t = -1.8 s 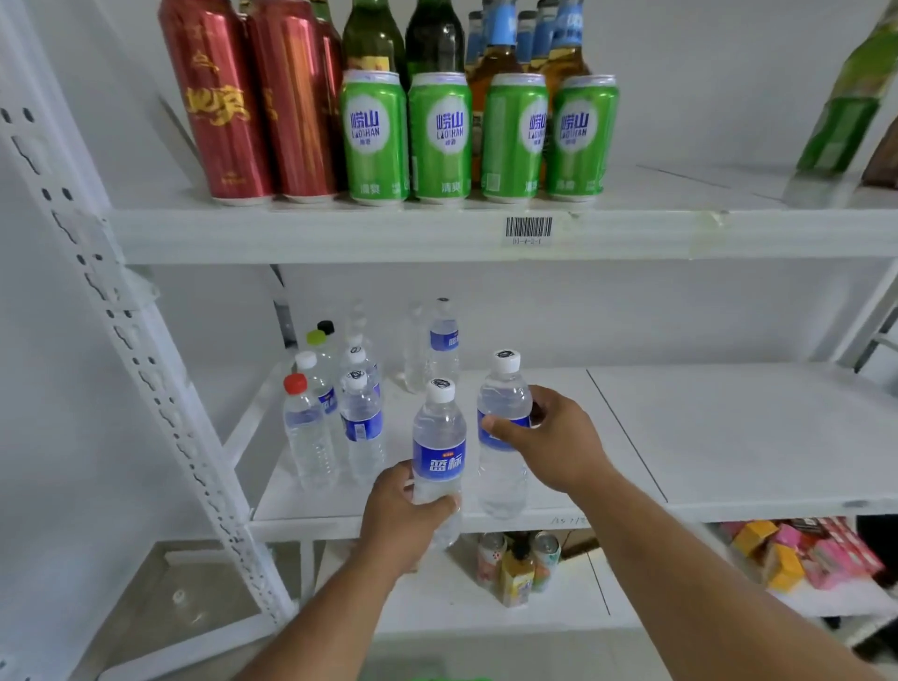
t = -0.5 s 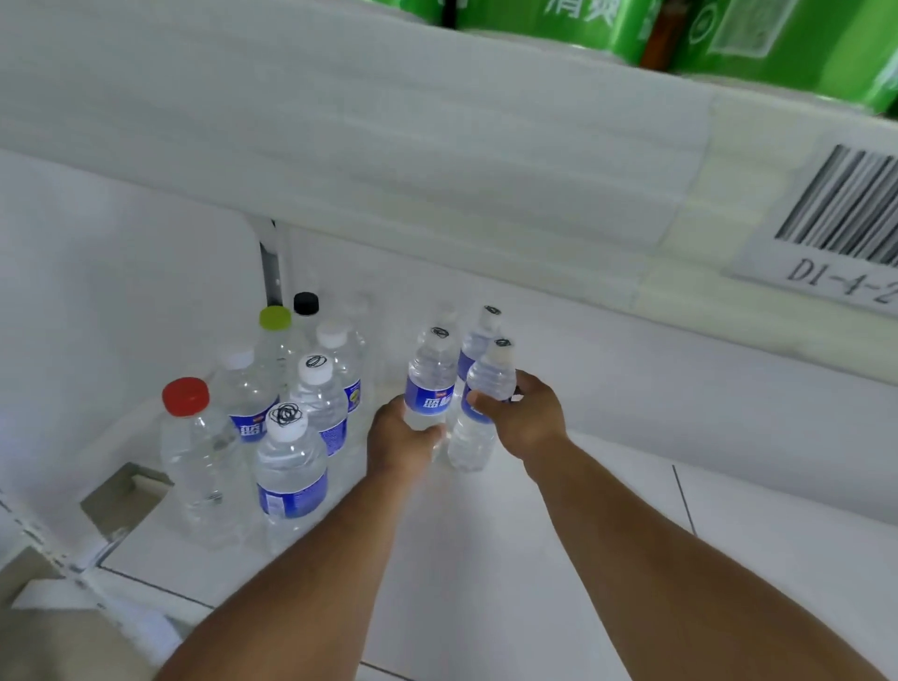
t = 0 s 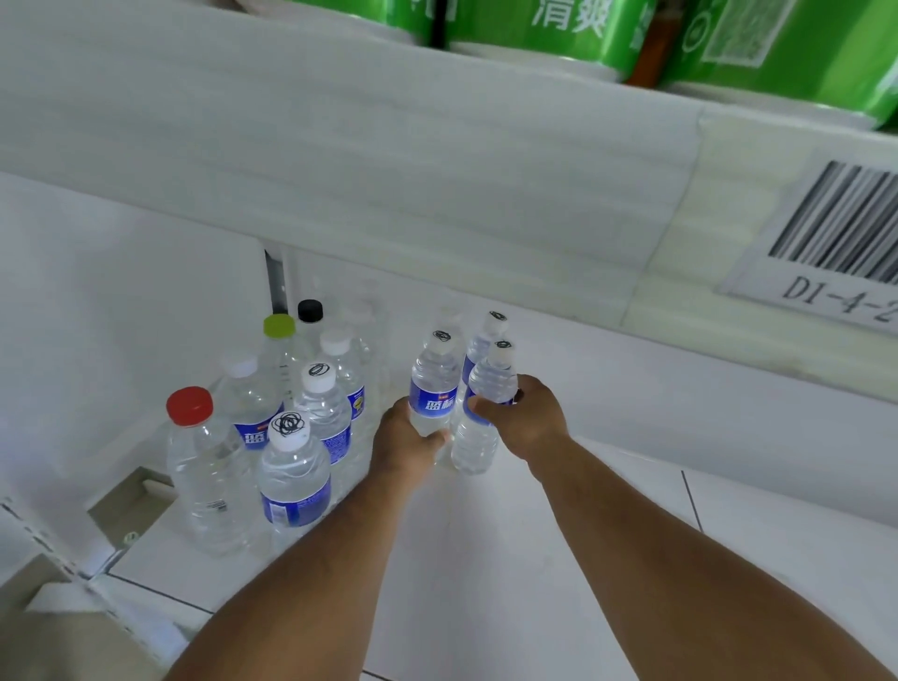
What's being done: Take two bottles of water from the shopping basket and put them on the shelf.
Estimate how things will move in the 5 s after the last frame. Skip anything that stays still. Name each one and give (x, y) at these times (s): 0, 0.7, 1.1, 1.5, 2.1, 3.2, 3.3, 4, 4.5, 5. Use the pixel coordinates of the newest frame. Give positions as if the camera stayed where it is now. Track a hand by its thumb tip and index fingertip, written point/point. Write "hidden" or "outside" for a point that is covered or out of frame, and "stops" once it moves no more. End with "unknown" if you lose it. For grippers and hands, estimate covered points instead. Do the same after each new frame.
left hand: (447, 434)/(424, 406) (437, 529)/(417, 460) outside/(388, 599) outside outside outside outside outside outside outside
right hand: (475, 403)/(489, 396) (470, 496)/(505, 468) outside/(479, 613) outside outside unknown

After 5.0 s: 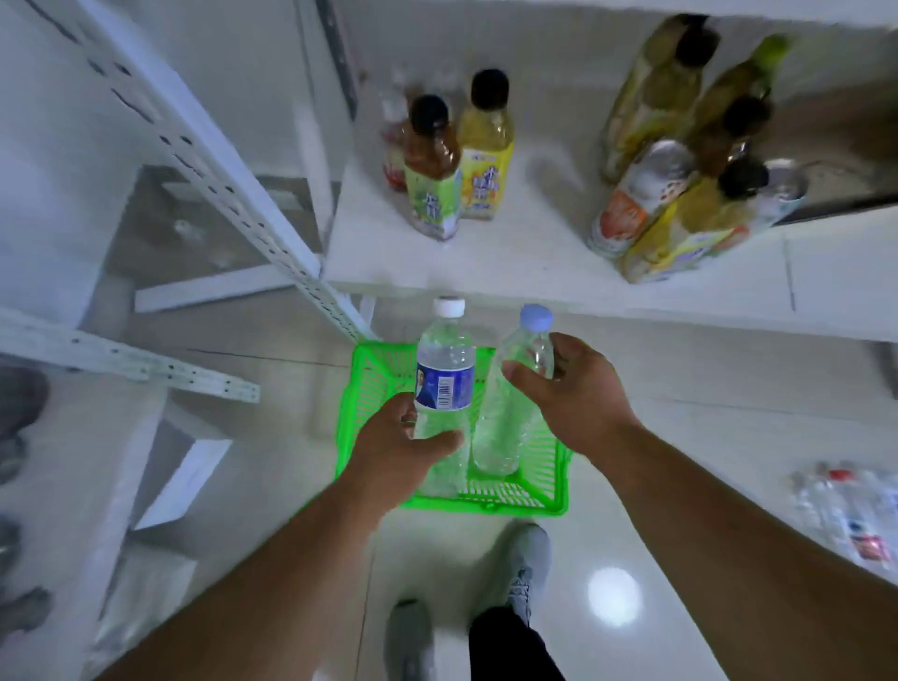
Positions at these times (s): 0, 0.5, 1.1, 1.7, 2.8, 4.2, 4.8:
blue-label water bottle with white cap: (443, 397) hidden hidden hidden hidden outside outside
clear water bottle with blue cap: (514, 392) hidden hidden hidden hidden outside outside

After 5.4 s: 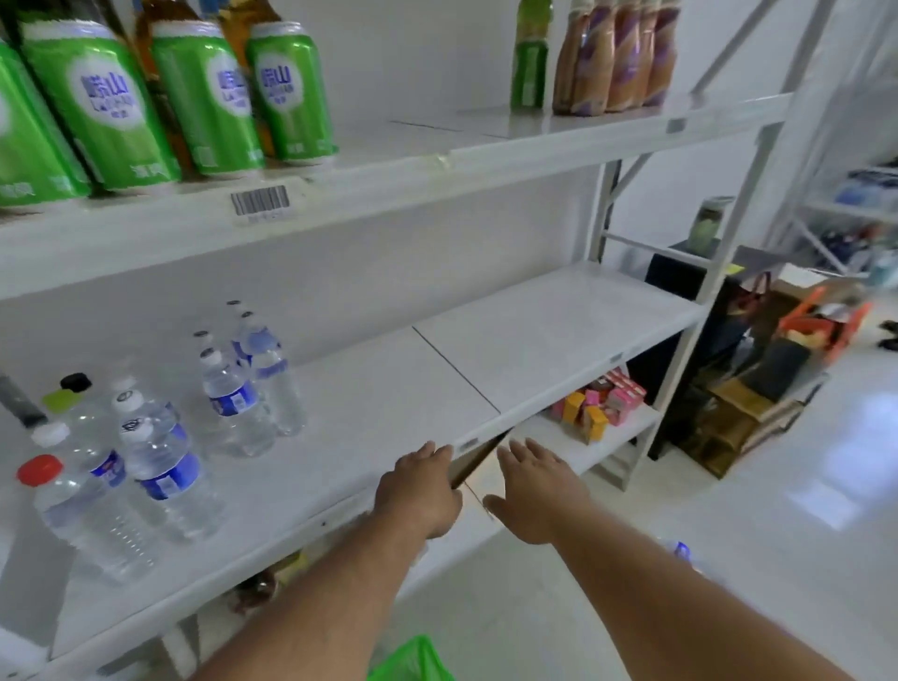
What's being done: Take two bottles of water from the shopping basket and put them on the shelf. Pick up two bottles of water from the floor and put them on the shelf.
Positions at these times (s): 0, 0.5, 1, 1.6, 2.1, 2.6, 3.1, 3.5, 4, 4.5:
left hand: (459, 484)/(450, 439) (740, 586)/(713, 531) (808, 578)/(775, 530) (780, 468)/(747, 441) (790, 455)/(738, 444) (781, 502)/(734, 501) (746, 507)/(710, 513) (713, 551)/(689, 565) (680, 609)/(659, 619) (675, 611)/(656, 628)
right hand: (482, 489)/(501, 435) (783, 616)/(794, 569) (891, 612)/(891, 579) (835, 482)/(827, 452) (826, 435)/(805, 420) (801, 456)/(776, 444) (754, 463)/(738, 457) (705, 512)/(696, 510) (667, 573)/(659, 569) (651, 579)/(646, 570)

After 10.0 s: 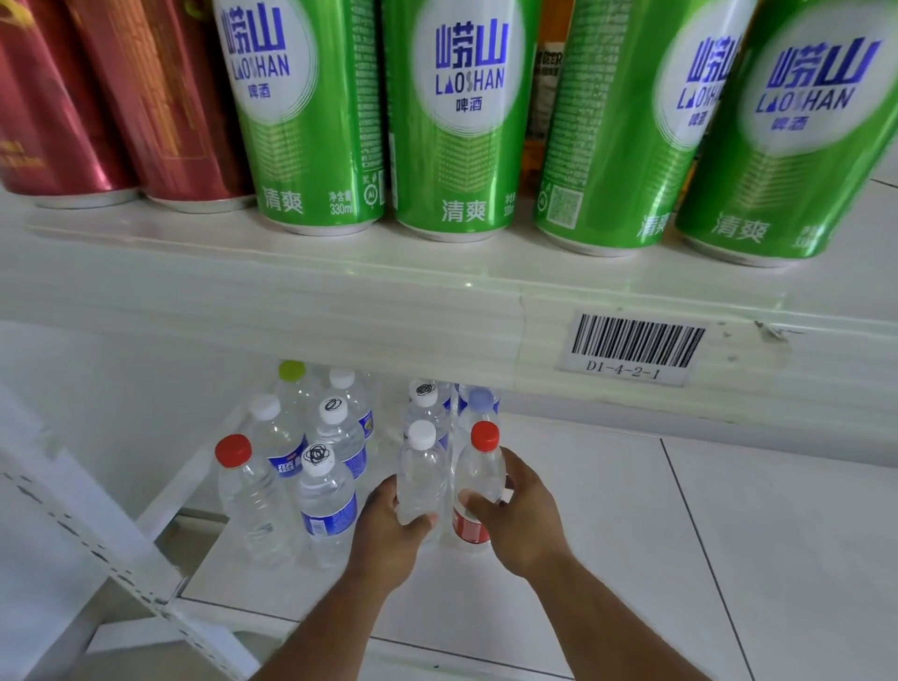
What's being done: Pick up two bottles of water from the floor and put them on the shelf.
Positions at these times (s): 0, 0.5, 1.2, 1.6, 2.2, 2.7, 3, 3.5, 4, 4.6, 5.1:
left hand: (437, 518)/(415, 476) (443, 536)/(408, 487) outside outside unknown
right hand: (464, 495)/(475, 455) (470, 524)/(494, 481) outside outside unknown

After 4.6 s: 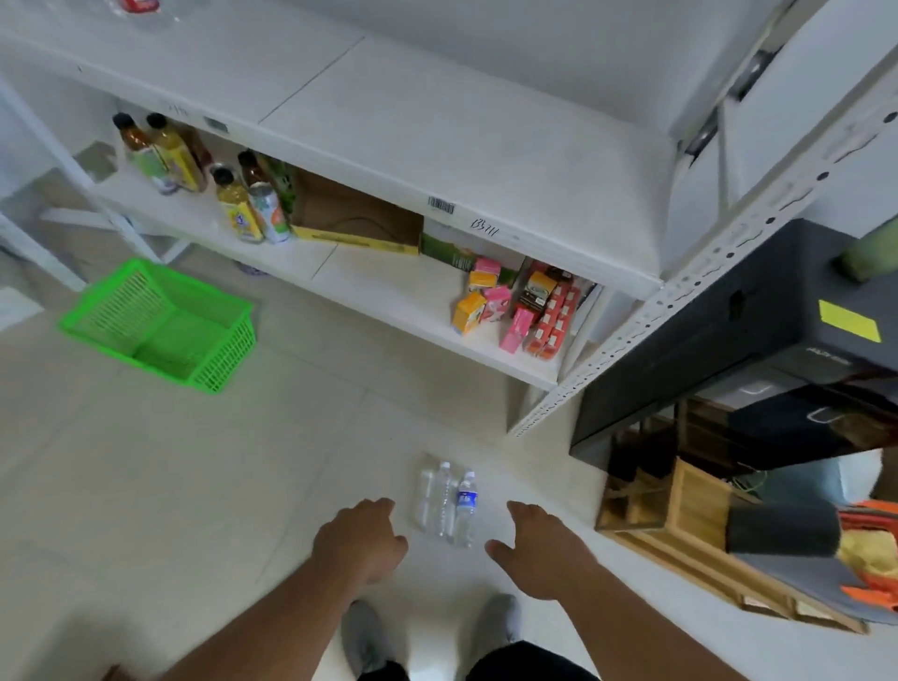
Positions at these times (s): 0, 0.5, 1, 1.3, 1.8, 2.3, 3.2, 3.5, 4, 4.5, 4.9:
unlabeled clear bottle with white cap: (443, 500) (443, 500) (440, 497) (441, 500) (423, 470) (236, 397) outside outside outside outside outside
blue-label water bottle with white cap: (466, 508) (466, 508) (465, 508) (464, 505) (475, 452) (343, 330) outside outside outside outside outside
left hand: (402, 531)/(391, 493) (432, 520)/(411, 510) (451, 511)/(430, 505) (450, 511)/(437, 513) (439, 489)/(431, 481) (272, 462)/(247, 435) outside outside outside outside outside
right hand: (490, 537)/(509, 503) (471, 498)/(489, 500) (462, 495)/(473, 500) (460, 490)/(469, 498) (465, 441)/(471, 436) (308, 308)/(326, 270) outside outside outside outside outside

